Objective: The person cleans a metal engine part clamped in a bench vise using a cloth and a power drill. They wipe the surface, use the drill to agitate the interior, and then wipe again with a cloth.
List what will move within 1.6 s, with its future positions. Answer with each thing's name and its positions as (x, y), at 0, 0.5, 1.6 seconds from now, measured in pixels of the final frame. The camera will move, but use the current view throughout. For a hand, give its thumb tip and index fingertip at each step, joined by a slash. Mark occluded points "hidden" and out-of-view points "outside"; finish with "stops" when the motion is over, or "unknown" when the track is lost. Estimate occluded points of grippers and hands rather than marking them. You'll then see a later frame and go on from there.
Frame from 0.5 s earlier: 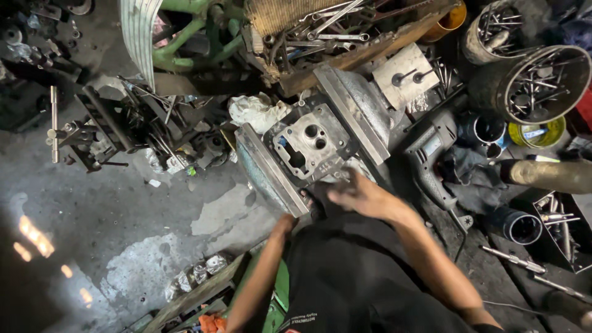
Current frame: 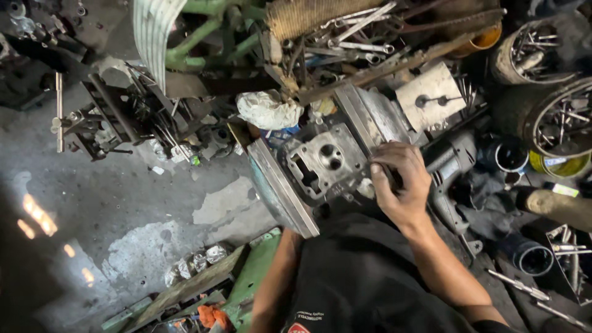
left hand: (292, 185)/(303, 180) (279, 155)/(292, 154) (173, 259)/(177, 261)
right hand: (378, 165)/(380, 161) (360, 120)/(362, 111) (175, 247)/(165, 236)

